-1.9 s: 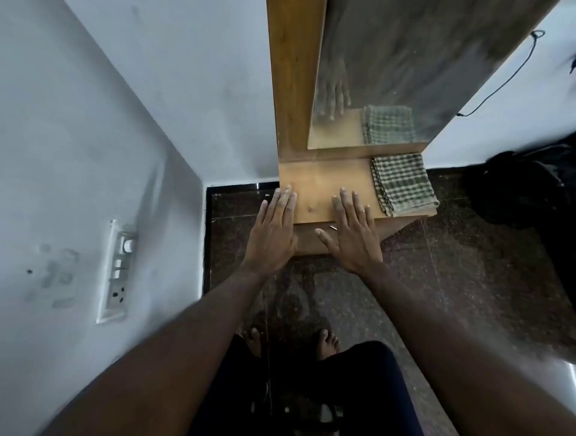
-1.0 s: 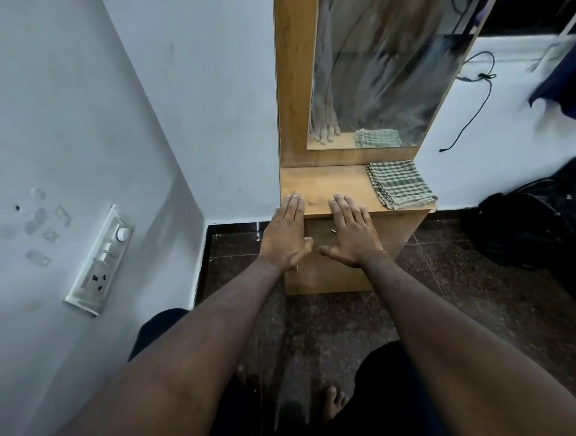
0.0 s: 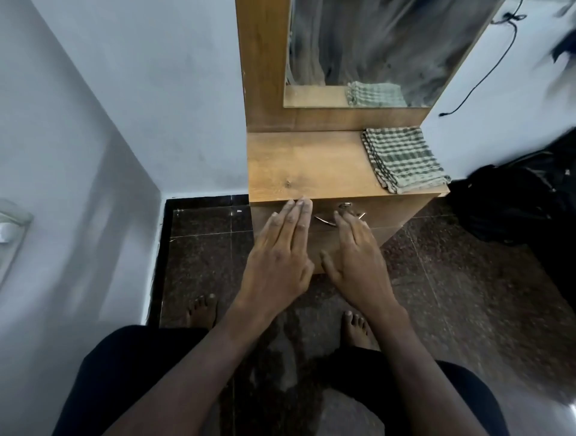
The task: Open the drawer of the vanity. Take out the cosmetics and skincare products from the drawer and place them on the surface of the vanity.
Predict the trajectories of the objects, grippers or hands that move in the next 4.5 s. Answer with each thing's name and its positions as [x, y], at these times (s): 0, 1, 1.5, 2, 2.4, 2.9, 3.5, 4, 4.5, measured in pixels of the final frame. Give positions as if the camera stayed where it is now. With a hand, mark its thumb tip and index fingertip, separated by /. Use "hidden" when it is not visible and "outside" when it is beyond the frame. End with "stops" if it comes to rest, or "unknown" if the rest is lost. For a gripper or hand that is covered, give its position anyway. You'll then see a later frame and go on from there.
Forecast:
wooden drawer: [342, 216] [351, 239] [355, 265] [361, 288] stops
red perfume bottle: hidden [301, 218] [301, 218] [301, 218] [315, 278] [329, 253] [265, 143] [259, 124] [258, 125]
left hand: [303, 253]/[304, 204] [311, 239]/[305, 242] [328, 270]/[320, 284] [330, 275]/[308, 227] [313, 304]/[310, 234] [340, 292]/[317, 210] [281, 155]/[255, 159] [275, 131]/[251, 128] [328, 244]/[326, 220]
right hand: [326, 254]/[339, 217] [366, 239]/[362, 234] [352, 235]/[350, 221] [340, 273]/[354, 226] [343, 275]/[353, 234] [333, 252]/[333, 240] [347, 236]/[344, 222] [345, 245]/[341, 237] [341, 252]/[345, 243]

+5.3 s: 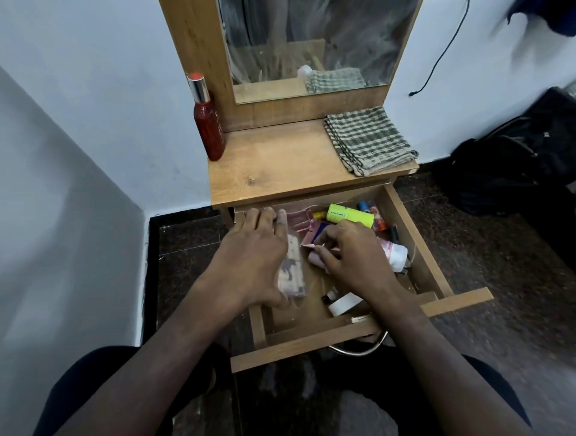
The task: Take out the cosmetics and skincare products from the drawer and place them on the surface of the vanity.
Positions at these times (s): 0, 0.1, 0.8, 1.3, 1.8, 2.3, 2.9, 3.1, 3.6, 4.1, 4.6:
clear case of small tubes: [284, 268] [284, 259] [310, 171] [267, 119] [255, 116] stops
pink Vaseline tube: [358, 245] [358, 245] [358, 245] [358, 245] [358, 245] [358, 245] [350, 249] [348, 236] [305, 205] [334, 97] [309, 79]
left hand: [297, 298]/[286, 201] [289, 297]/[276, 194] [310, 219]/[253, 154] [211, 163]/[194, 153] [208, 153]/[198, 148] [213, 158]/[201, 152] [302, 244]/[305, 226] [312, 236]/[305, 199] [323, 206]/[282, 152] [285, 202]/[286, 197] [299, 228]/[305, 220]
right hand: [316, 247]/[320, 245] [316, 239]/[321, 244] [324, 203]/[328, 175] [294, 128]/[292, 110] [281, 124]/[282, 111] [342, 229]/[344, 219] [358, 272]/[349, 226] [359, 264]/[349, 223] [316, 247]/[319, 213] [304, 155]/[328, 132] [296, 133]/[316, 111]

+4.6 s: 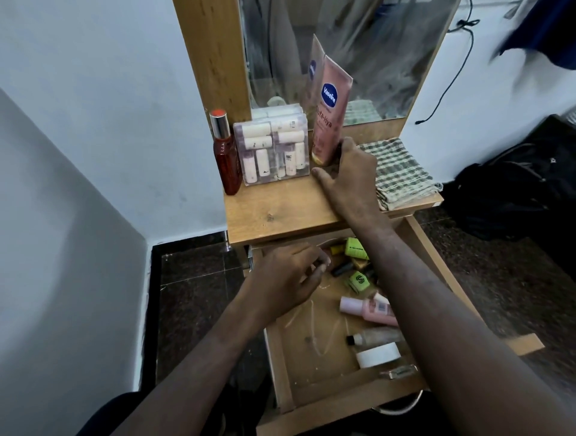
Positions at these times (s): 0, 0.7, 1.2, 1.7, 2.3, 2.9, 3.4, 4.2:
pink glass perfume bottle: [314, 262] [314, 262] [318, 266] [321, 265] [319, 237] [262, 193] [254, 178] [254, 174]
left hand: [323, 267]/[328, 258] [303, 277]/[310, 249] [309, 273]/[309, 259] [327, 275]/[324, 250] [333, 243]/[324, 230] [269, 197]/[248, 173] [260, 195]/[241, 182] [290, 270]/[289, 266]
right hand: [315, 166]/[335, 144] [355, 284]/[353, 272] [334, 282]/[330, 258] [327, 279]/[325, 259] [324, 249]/[341, 239] [323, 282]/[325, 276] [322, 288]/[320, 284] [355, 330]/[359, 304]

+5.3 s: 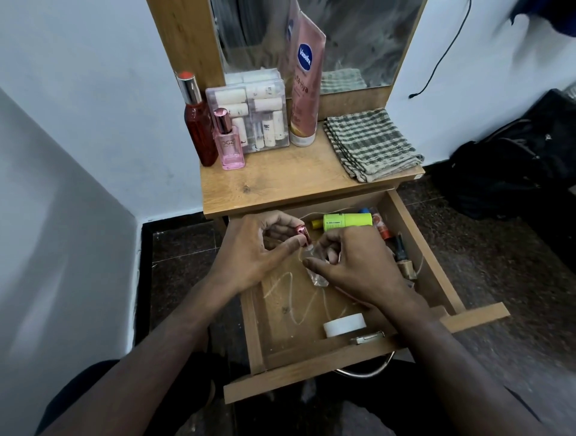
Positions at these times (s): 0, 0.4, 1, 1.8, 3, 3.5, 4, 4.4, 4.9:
metallic pink cap: [301, 233] [303, 223] [309, 170] [248, 118] stops
slim clear perfume bottle: [316, 266] [311, 249] [294, 183] [252, 141] stops
round white jar: [345, 325] [345, 325] [345, 325] [345, 325] [330, 280] [305, 228] [313, 198] [321, 167] [320, 155]
left hand: [303, 240]/[302, 228] [302, 229]/[304, 210] [270, 197]/[266, 178] [276, 229]/[279, 218] [330, 280]/[330, 261] [291, 206]/[301, 214] [290, 204]/[288, 195] [308, 231]/[311, 226] [319, 284]/[331, 257]
right hand: [304, 257]/[316, 254] [302, 240]/[312, 234] [282, 193]/[291, 180] [279, 166]/[287, 152] [341, 249]/[339, 247] [300, 251]/[311, 207] [330, 189]/[316, 195] [320, 178]/[341, 157] [348, 185]/[355, 180]

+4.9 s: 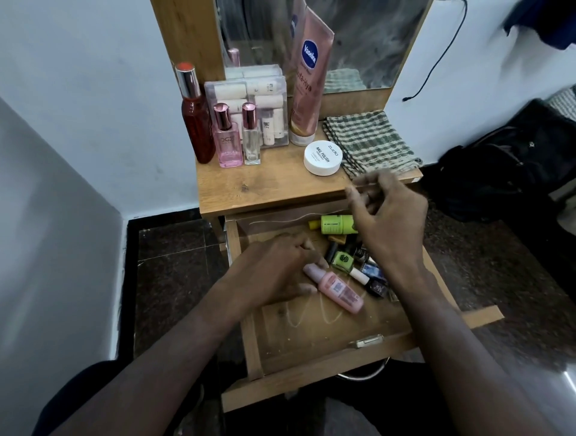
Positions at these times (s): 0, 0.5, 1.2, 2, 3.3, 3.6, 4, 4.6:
pink bottle with lilac cap: [335, 288] [337, 272] [282, 148] [278, 132] [273, 127] stops
lime green roll-on bottle: [344, 225] [340, 223] [323, 154] [298, 133] stops
mustard yellow nail polish: [335, 244] [335, 244] [335, 244] [335, 244] [335, 244] [335, 244] [311, 247] [303, 240]
green nail polish: [344, 259] [344, 259] [344, 259] [344, 259] [344, 259] [344, 259] [311, 265] [311, 263]
blue lip balm tube: hidden hidden hidden hidden [366, 219] [363, 215] [354, 221] [338, 230]
left hand: [318, 286]/[329, 259] [318, 278]/[323, 257] [285, 157]/[268, 135] [288, 156]/[266, 153] [310, 276]/[315, 265] [318, 254]/[319, 242] [300, 266]/[300, 228] [297, 235]/[300, 223]
right hand: [349, 187]/[356, 182] [352, 239]/[353, 213] [318, 150]/[335, 137] [291, 153]/[312, 120] [345, 282]/[360, 218] [343, 273]/[344, 207] [309, 278]/[308, 229] [326, 259]/[319, 243]

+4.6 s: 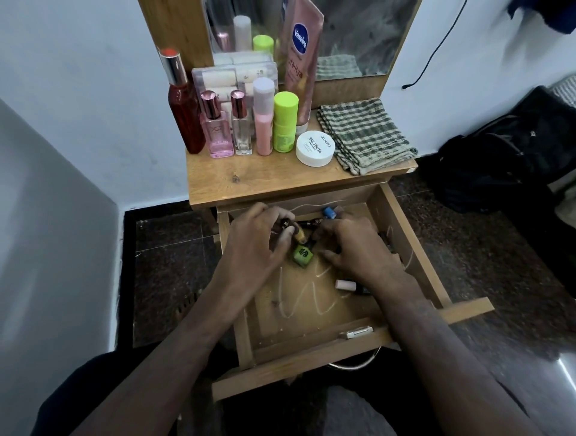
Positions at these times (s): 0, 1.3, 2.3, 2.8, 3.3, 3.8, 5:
mustard yellow nail polish: [295, 232] [204, 162] [195, 150] stops
green nail polish: [304, 254] [237, 160] [221, 150] stops
dark nail polish with white cap: [353, 287] [353, 287] [353, 287] [353, 287] [345, 285] hidden [299, 243]
blue lip balm tube: [331, 215] [331, 215] [331, 215] [331, 215] [331, 215] [312, 225] [317, 225]
beige nail polish with black cap: [388, 255] [388, 255] [388, 255] hidden hidden hidden [334, 242]
bronze nail polish: hidden [341, 255] [341, 255] [341, 255] [341, 255] [306, 249] [318, 251]
left hand: [289, 226]/[292, 215] [208, 170]/[191, 149] [185, 156]/[155, 147] [295, 241]/[302, 228] [306, 246]/[311, 232] [298, 254]/[302, 228] [303, 246]/[302, 238]
right hand: [318, 251]/[312, 234] [222, 171]/[244, 155] [238, 172]/[239, 159] [361, 289]/[361, 231] [358, 284]/[348, 219] [304, 264]/[307, 237] [326, 254]/[336, 238]

